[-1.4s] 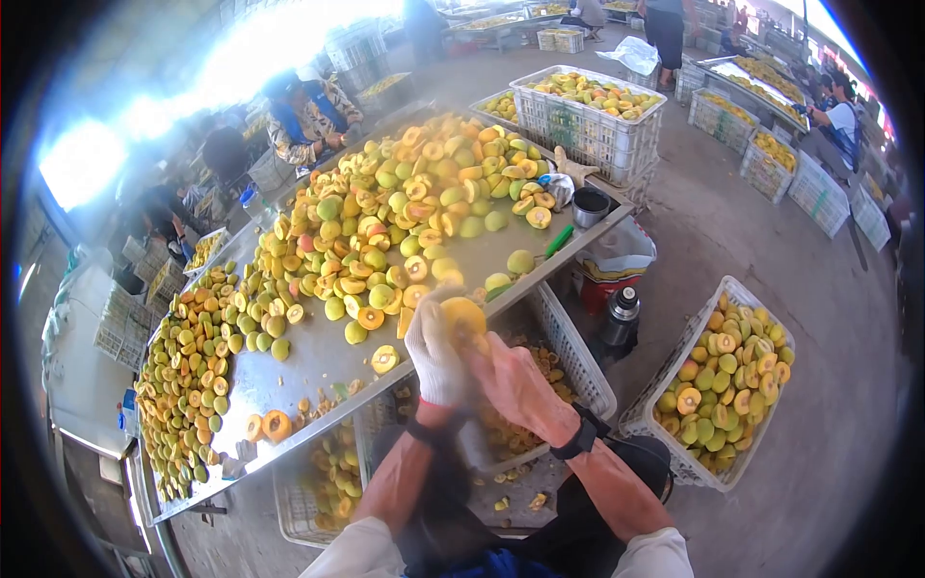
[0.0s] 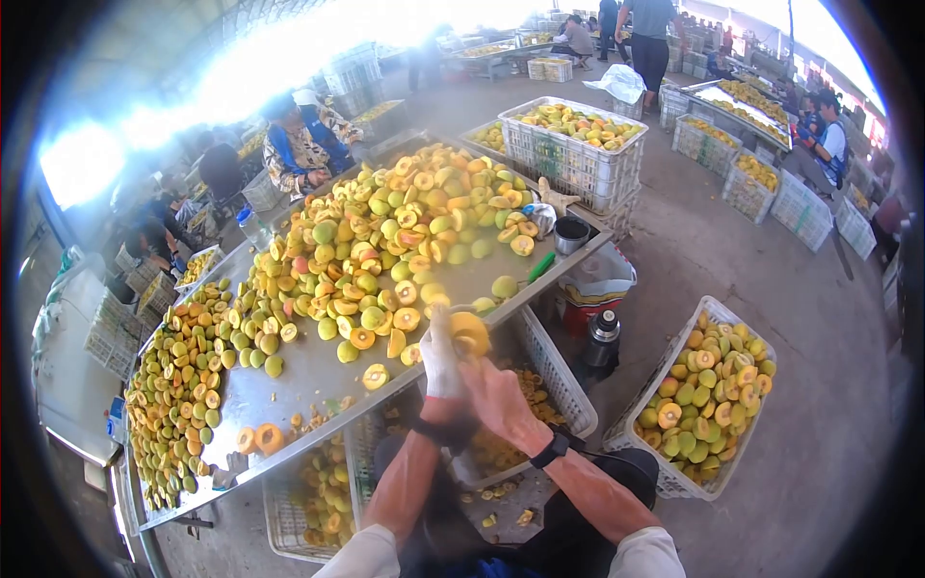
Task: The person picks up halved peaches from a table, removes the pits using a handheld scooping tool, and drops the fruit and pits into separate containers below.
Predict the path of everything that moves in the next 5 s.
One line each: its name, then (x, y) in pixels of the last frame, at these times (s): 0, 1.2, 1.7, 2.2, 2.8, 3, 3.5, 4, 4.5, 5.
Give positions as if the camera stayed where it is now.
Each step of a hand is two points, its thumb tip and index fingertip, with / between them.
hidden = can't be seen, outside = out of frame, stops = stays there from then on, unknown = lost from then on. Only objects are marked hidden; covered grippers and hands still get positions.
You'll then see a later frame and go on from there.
pitting scoop with wooden handle: (467, 355) (488, 356) (547, 321) (483, 352) (455, 355) (454, 351) (447, 360) stops
orange peach half: (363, 338) (363, 338) (373, 338) (383, 337) (437, 346) (436, 343) (427, 346) (438, 348) stops
left hand: (434, 307)/(467, 313) (299, 442)/(296, 437) (388, 352)/(404, 331) (384, 339)/(381, 324) (402, 320)/(442, 326) (398, 325)/(440, 326) (394, 329)/(431, 327) (410, 325)/(440, 330) stops
right hand: (461, 370)/(474, 373) (484, 368)/(498, 364) (538, 331)/(555, 338) (476, 360)/(497, 361) (449, 367)/(468, 362) (449, 364)/(470, 362) (439, 374)/(457, 372) (444, 377)/(464, 376) (446, 373)/(468, 375) (445, 381)/(465, 381)

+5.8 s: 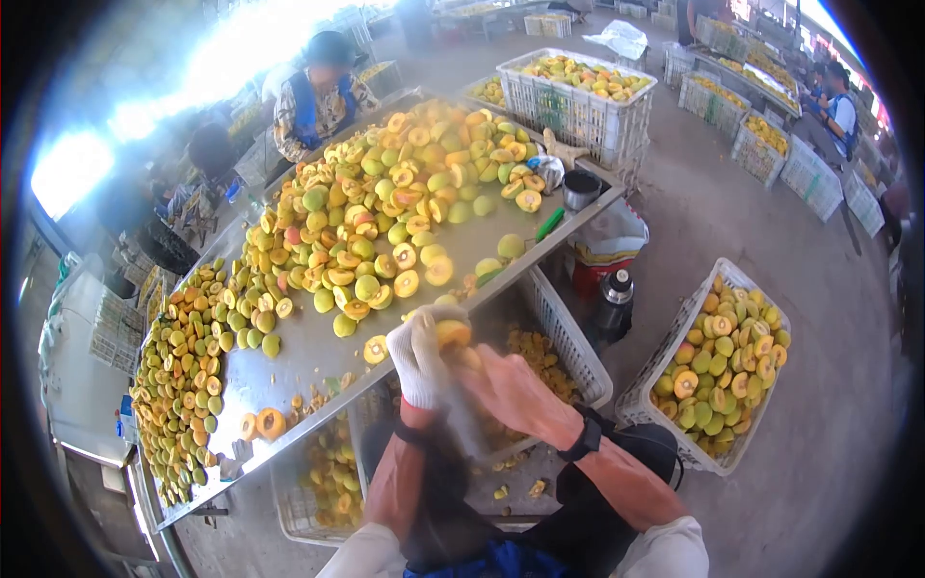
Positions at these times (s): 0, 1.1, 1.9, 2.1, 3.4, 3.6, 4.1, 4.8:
pitting scoop with wooden handle: (465, 354) (469, 349) (472, 358) (467, 358) (473, 354) (471, 354) (454, 348) (465, 329)
orange peach half: (451, 334) (459, 332) (473, 339) (469, 337) hidden hidden hidden hidden
green-yellow peach half: (367, 288) (367, 288) (367, 288) (367, 288) (366, 285) (368, 284) (388, 294) (441, 313)
left hand: (421, 311)/(457, 315) (415, 311)/(457, 304) (449, 300)/(486, 325) (442, 294)/(485, 319) (365, 295)/(361, 288) (373, 292)/(368, 274) (374, 308)/(388, 276) (416, 300)/(443, 287)
right hand: (465, 373)/(476, 364) (468, 366)/(463, 355) (472, 367)/(495, 399) (470, 367)/(490, 405) (469, 365)/(493, 371) (469, 364)/(485, 364) (452, 362)/(471, 365) (459, 342)/(476, 343)

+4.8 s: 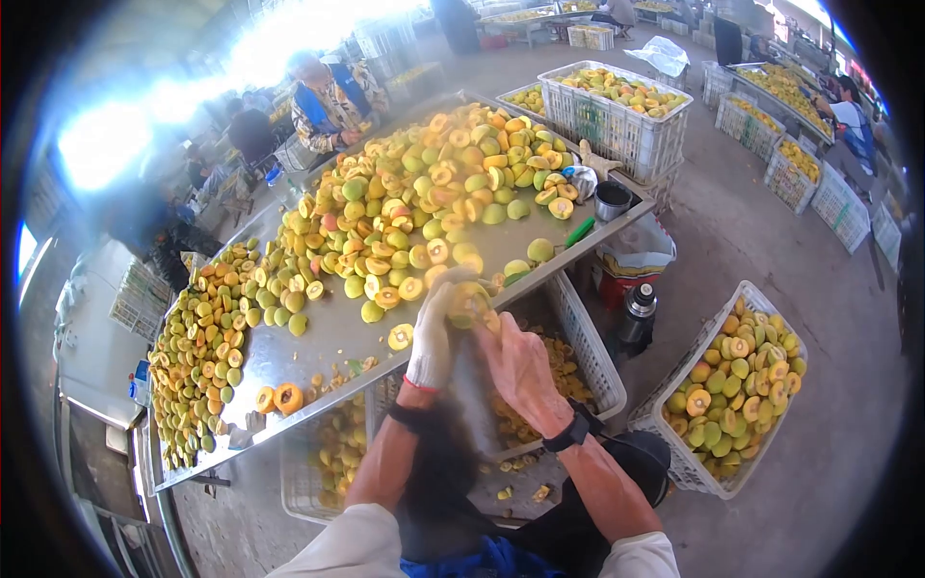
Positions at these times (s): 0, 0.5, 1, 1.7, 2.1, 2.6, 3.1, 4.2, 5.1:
pitting scoop with wooden handle: (488, 319) (469, 326) (471, 329) (464, 348) (463, 342) (504, 338) (477, 356) (453, 354) (478, 344)
green-yellow peach half: (467, 303) (457, 309) (463, 309) (464, 331) (444, 305) (350, 377) hidden hidden hidden
yellow peach half: hidden hidden hidden hidden hidden hidden hidden (397, 310) (465, 327)
left hand: (445, 286)/(472, 277) (418, 290)/(457, 286) (433, 296)/(457, 283) (441, 292)/(478, 321) (413, 284)/(446, 282) (327, 358)/(350, 353) (327, 355)/(327, 349) (368, 294)/(397, 293) (440, 291)/(477, 316)
right hand: (481, 330)/(497, 333) (465, 339)/(465, 332) (460, 336)/(468, 333) (465, 351)/(489, 391) (455, 360)/(460, 365) (493, 346)/(507, 356) (473, 368)/(491, 364) (449, 366)/(472, 360) (480, 359)/(485, 349)

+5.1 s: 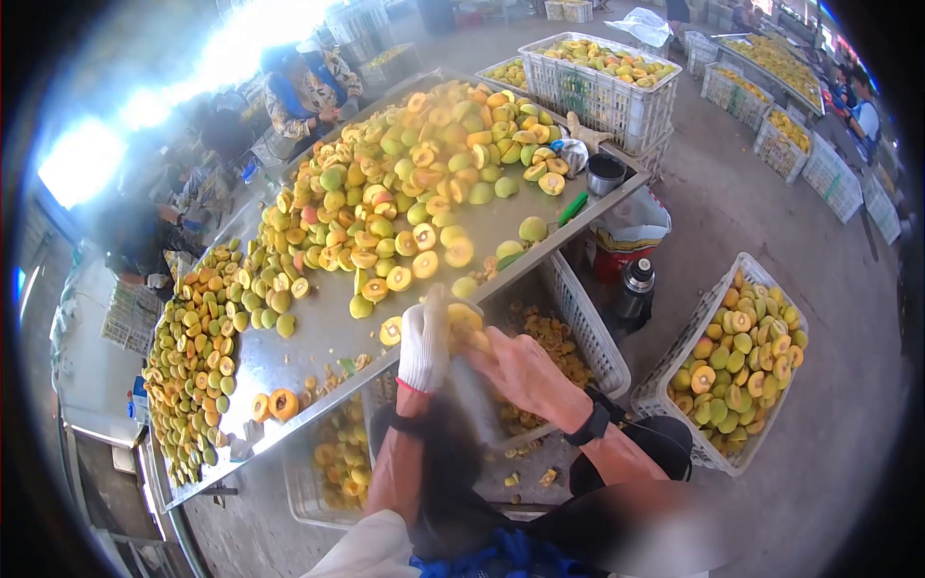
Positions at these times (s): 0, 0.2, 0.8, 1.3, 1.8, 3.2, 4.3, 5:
pitting scoop with wooden handle: (476, 340) (473, 332) (473, 353) (465, 354) (492, 334) (465, 346) (476, 321) (491, 343)
yellow peach half: (461, 324) (461, 315) (473, 330) (459, 315) (301, 410) hidden hidden hidden
green-yellow peach half: hidden hidden hidden hidden hidden (359, 280) (456, 304) (481, 322)
left hand: (431, 287)/(472, 309) (413, 285)/(467, 290) (445, 300)/(488, 315) (418, 280)/(468, 284) (291, 393)/(303, 394) (366, 288)/(357, 271) (417, 286)/(456, 281) (441, 280)/(494, 303)
right hand: (479, 356)/(484, 344) (472, 348)/(479, 345) (470, 367)/(490, 399) (466, 365)/(484, 402) (488, 347)/(499, 378) (460, 360)/(466, 353) (465, 333)/(482, 327) (485, 359)/(482, 344)

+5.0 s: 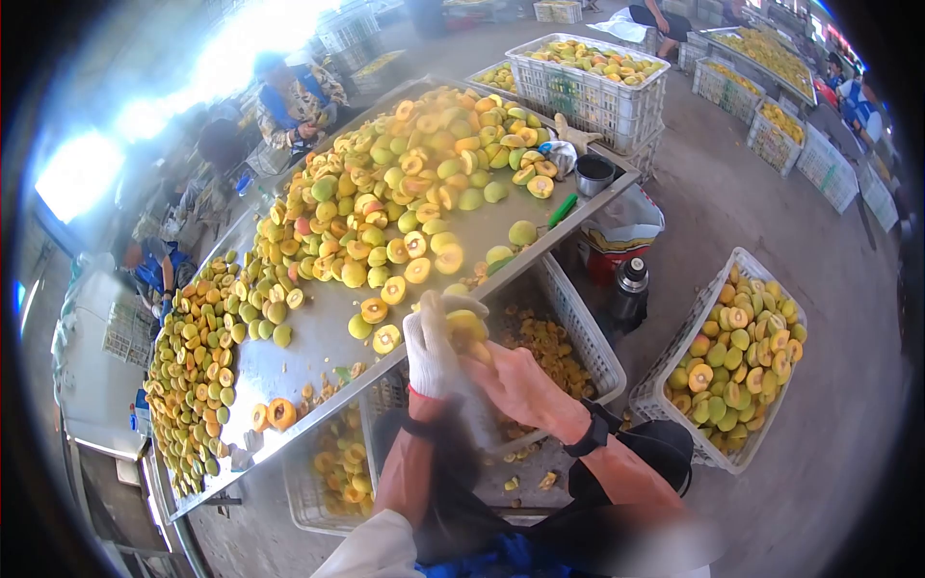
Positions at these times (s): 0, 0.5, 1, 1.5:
pitting scoop with wooden handle: (477, 350) (479, 353) (490, 352) (518, 408)
green-yellow peach half: (464, 329) (481, 334) (321, 364) hidden
left hand: (422, 289)/(477, 310) (445, 293)/(499, 316) (282, 341)/(326, 336) (320, 414)/(321, 416)
right hand: (472, 366)/(469, 351) (482, 364)/(504, 403) (481, 367)/(510, 374) (527, 425)/(534, 417)

